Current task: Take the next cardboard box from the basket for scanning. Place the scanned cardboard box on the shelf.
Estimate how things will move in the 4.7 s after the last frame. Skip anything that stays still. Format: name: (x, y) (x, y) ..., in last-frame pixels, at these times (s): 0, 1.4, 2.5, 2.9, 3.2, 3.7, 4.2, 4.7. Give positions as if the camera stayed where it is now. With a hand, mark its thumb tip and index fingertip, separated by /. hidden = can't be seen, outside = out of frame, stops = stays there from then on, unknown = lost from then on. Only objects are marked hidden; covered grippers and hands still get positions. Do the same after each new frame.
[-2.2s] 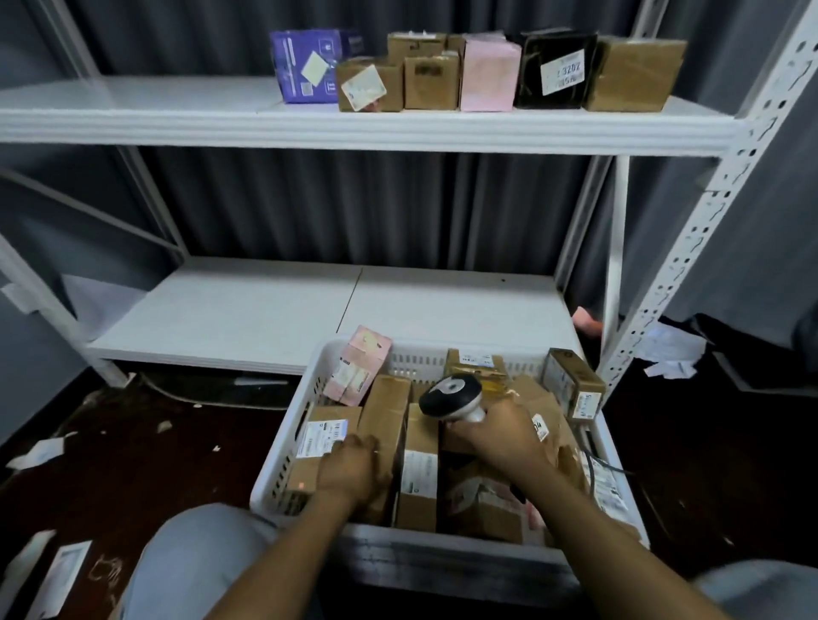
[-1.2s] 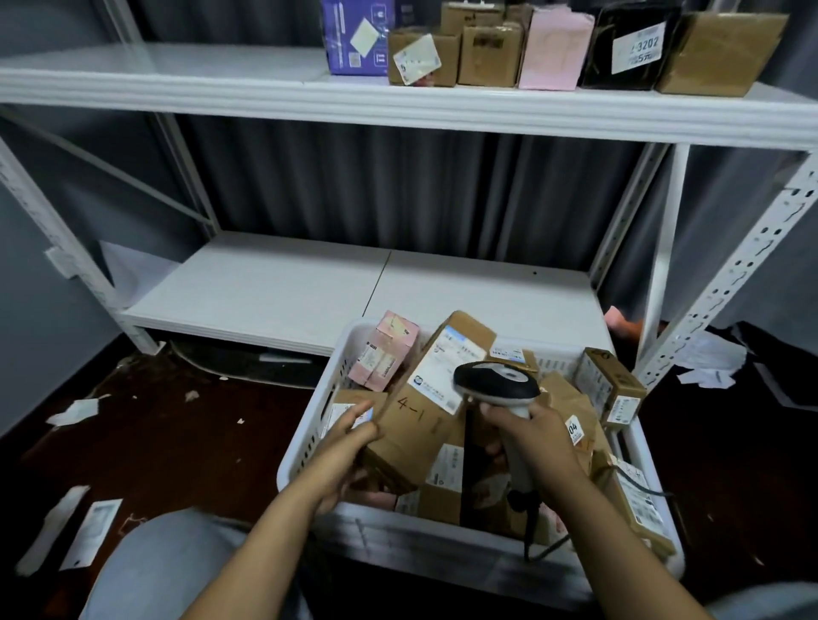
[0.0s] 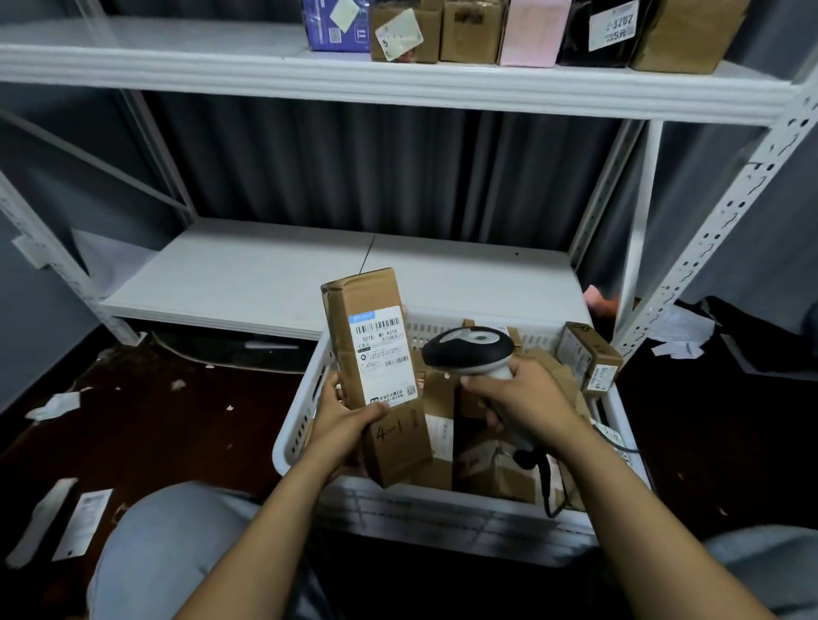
handheld barcode scanner: (472, 354) (485, 313) outside outside outside outside outside (342, 42)
long narrow cardboard box: (378, 375) (384, 377) (281, 45) (275, 28) (275, 15) (270, 7) (287, 1) (273, 12)
left hand: (392, 406)/(354, 370) (383, 396)/(358, 373) outside/(259, 5) outside outside (243, 12)/outside (269, 10)/outside (256, 81)/(245, 27)
right hand: (462, 379)/(474, 388) (470, 340)/(481, 352) outside outside/(371, 7) (355, 1)/(364, 8) outside/(376, 5) (361, 13)/(371, 30) (342, 71)/(355, 81)

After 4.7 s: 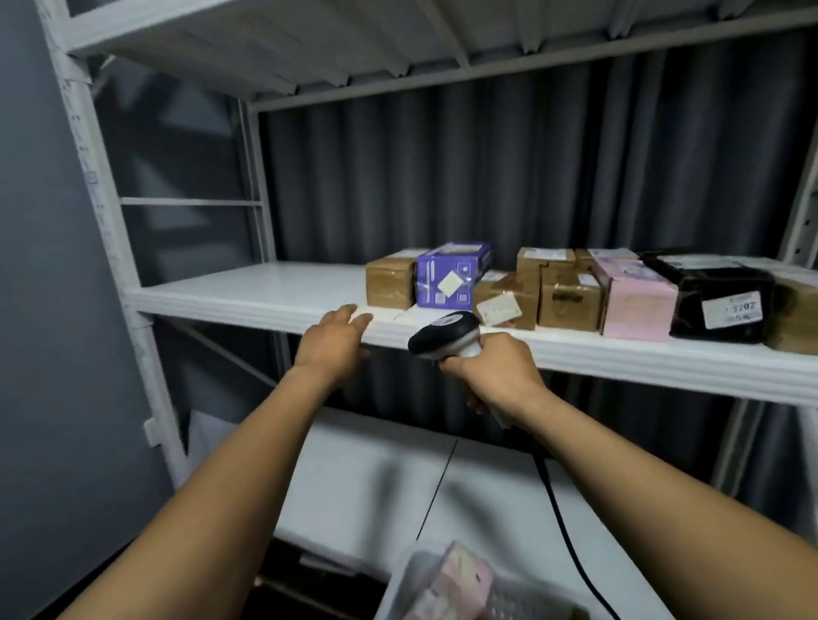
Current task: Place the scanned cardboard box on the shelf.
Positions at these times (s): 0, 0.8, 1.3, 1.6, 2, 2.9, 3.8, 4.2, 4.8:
handheld barcode scanner: (447, 339) outside outside outside outside outside outside outside outside
left hand: (366, 349)/(366, 308) outside outside outside outside outside outside outside outside
right hand: (445, 363)/(456, 369) outside outside outside outside outside outside outside outside

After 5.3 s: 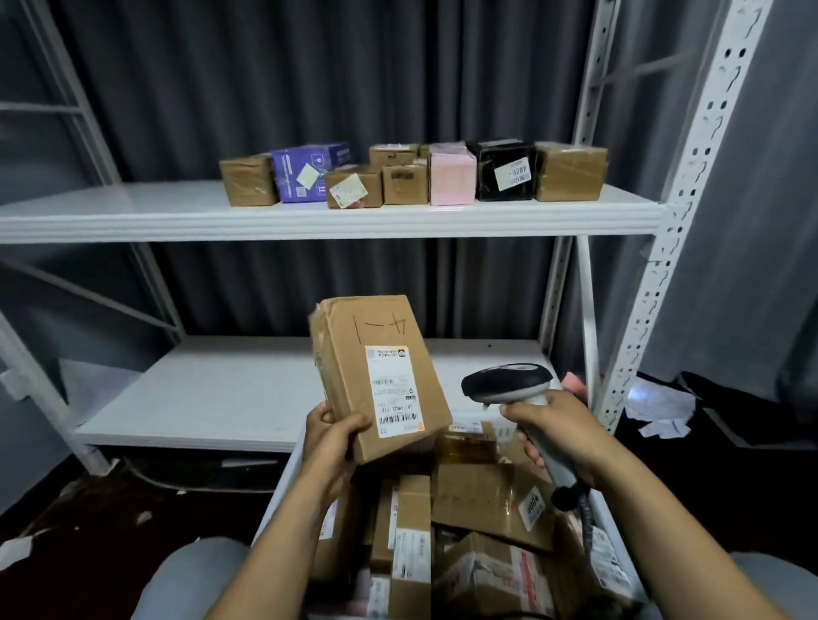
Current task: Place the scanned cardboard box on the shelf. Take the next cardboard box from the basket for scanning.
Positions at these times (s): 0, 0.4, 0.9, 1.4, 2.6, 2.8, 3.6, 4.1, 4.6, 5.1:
handheld barcode scanner: (510, 386) (508, 361) (495, 357) (495, 290) (650, 67) (635, 83) (631, 95) (628, 86) (610, 161) (540, 380)
flat cardboard box with a 5 sticker: (380, 375) (366, 341) (366, 337) (369, 314) (532, 106) (534, 114) (543, 109) (548, 105) (538, 112) (538, 112)
left hand: (367, 423)/(352, 403) (363, 397)/(336, 372) (362, 392)/(339, 371) (321, 315)/(338, 316) (509, 66)/(511, 88) (493, 76)/(483, 99) (518, 113)/(529, 91) (519, 114)/(525, 74) (470, 209)/(463, 171) (441, 422)/(435, 381)
right hand: (502, 410)/(512, 426) (501, 385)/(512, 398) (488, 382)/(497, 393) (478, 314)/(492, 329) (643, 91)/(654, 98) (632, 103)/(637, 116) (628, 112)/(634, 121) (623, 106)/(633, 114) (599, 192)/(611, 204) (535, 406)/(548, 407)

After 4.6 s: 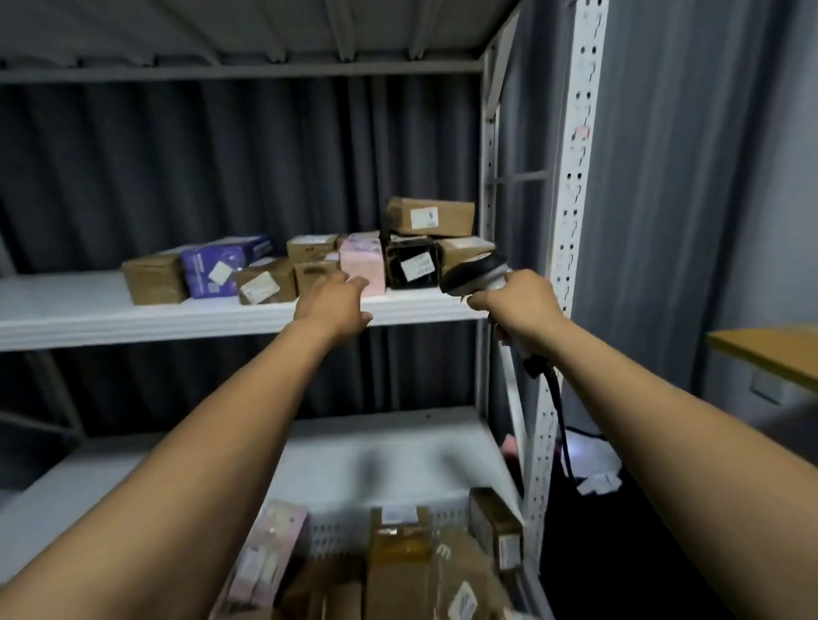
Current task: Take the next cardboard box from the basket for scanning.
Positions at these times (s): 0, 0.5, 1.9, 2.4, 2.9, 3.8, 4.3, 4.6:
handheld barcode scanner: (477, 276) (444, 484) (492, 598) outside outside outside (474, 619) (425, 592)
cardboard box with a 3004 sticker: (424, 592) (424, 592) outside outside outside (366, 610) (363, 607) (335, 593)
left hand: (369, 313)/(362, 277) (353, 538)/(347, 489) outside outside outside outside outside outside
right hand: (472, 301)/(484, 311) (439, 513)/(454, 511) outside outside outside outside outside outside

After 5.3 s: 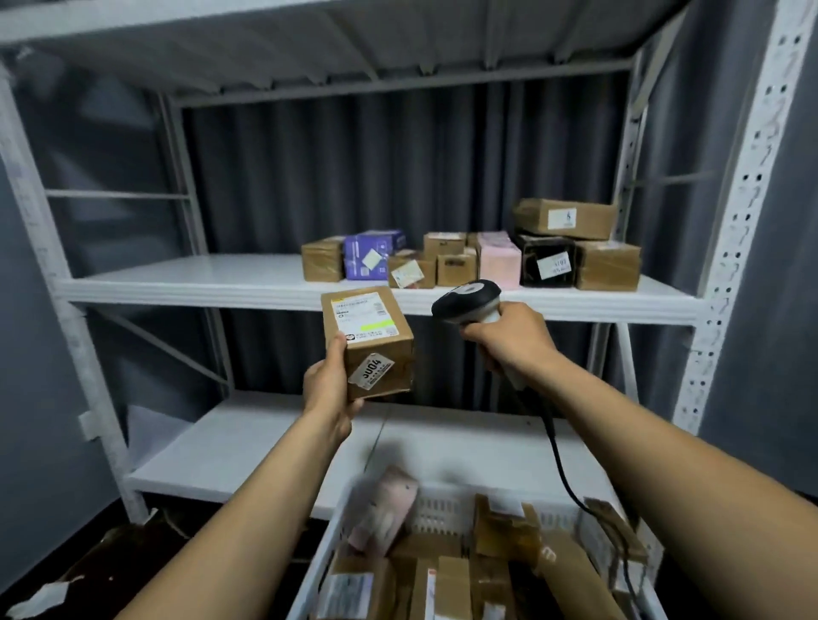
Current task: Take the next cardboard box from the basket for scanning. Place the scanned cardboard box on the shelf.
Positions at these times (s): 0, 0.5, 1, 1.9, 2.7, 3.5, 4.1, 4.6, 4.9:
handheld barcode scanner: (469, 304) (424, 237) (432, 238) (463, 274) (475, 464) (468, 475) (505, 479) (515, 483) (509, 496)
cardboard box with a 3004 sticker: (368, 340) (317, 266) (342, 261) stops
pink contact lens box: (383, 510) (383, 510) (383, 510) (383, 510) (392, 491) (382, 483) (445, 522) (456, 509) (488, 579)
left hand: (343, 334)/(359, 351) (305, 240)/(297, 275) (352, 266)/(310, 236) (385, 288)/(361, 260) (401, 504)/(385, 481) (401, 484)/(378, 461) (418, 514)/(391, 472) (426, 515)/(414, 496) (439, 553)/(431, 527)
right hand: (463, 328)/(473, 333) (424, 257)/(430, 259) (431, 254)/(437, 259) (462, 289)/(473, 297) (475, 481)/(486, 487) (464, 494)/(479, 496) (491, 494)/(494, 497) (501, 498)/(504, 489) (497, 508)/(499, 504)

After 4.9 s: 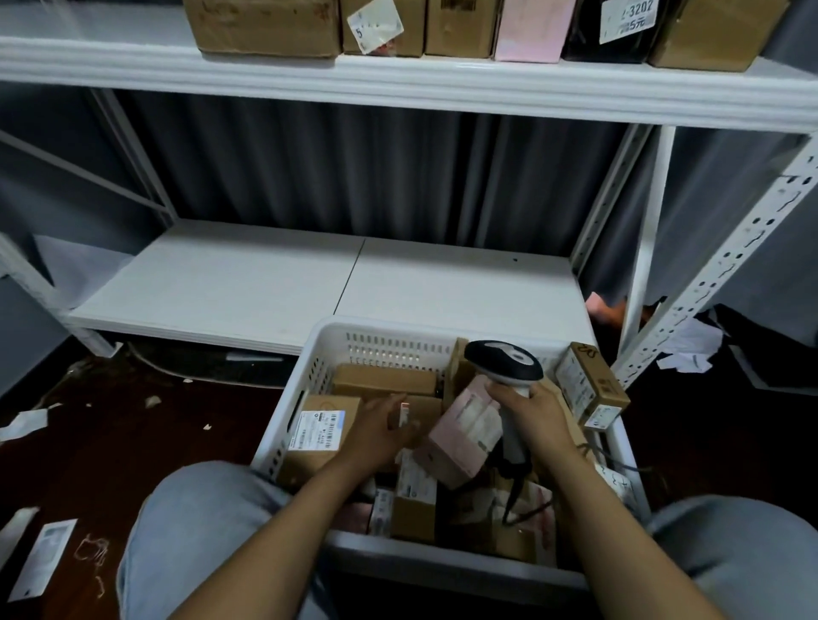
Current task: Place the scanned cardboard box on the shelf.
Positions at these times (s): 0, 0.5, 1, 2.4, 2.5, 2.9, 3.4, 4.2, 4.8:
handheld barcode scanner: (504, 367) (515, 404) (541, 374) (520, 352) (517, 352) (488, 332) (384, 143) outside outside
pink contact lens box: (465, 431) (479, 422) (465, 401) (399, 371) (399, 370) (388, 356) (200, 191) outside outside
left hand: (416, 418)/(408, 390) (476, 451)/(454, 415) (414, 382)/(426, 381) (372, 394)/(338, 353) (372, 395)/(339, 353) (359, 377)/(329, 345) (243, 236)/(161, 196) outside outside
right hand: (488, 381)/(491, 375) (504, 418)/(506, 423) (521, 394)/(520, 381) (509, 374)/(522, 392) (505, 376)/(516, 392) (480, 359)/(491, 371) (371, 181)/(383, 197) outside outside

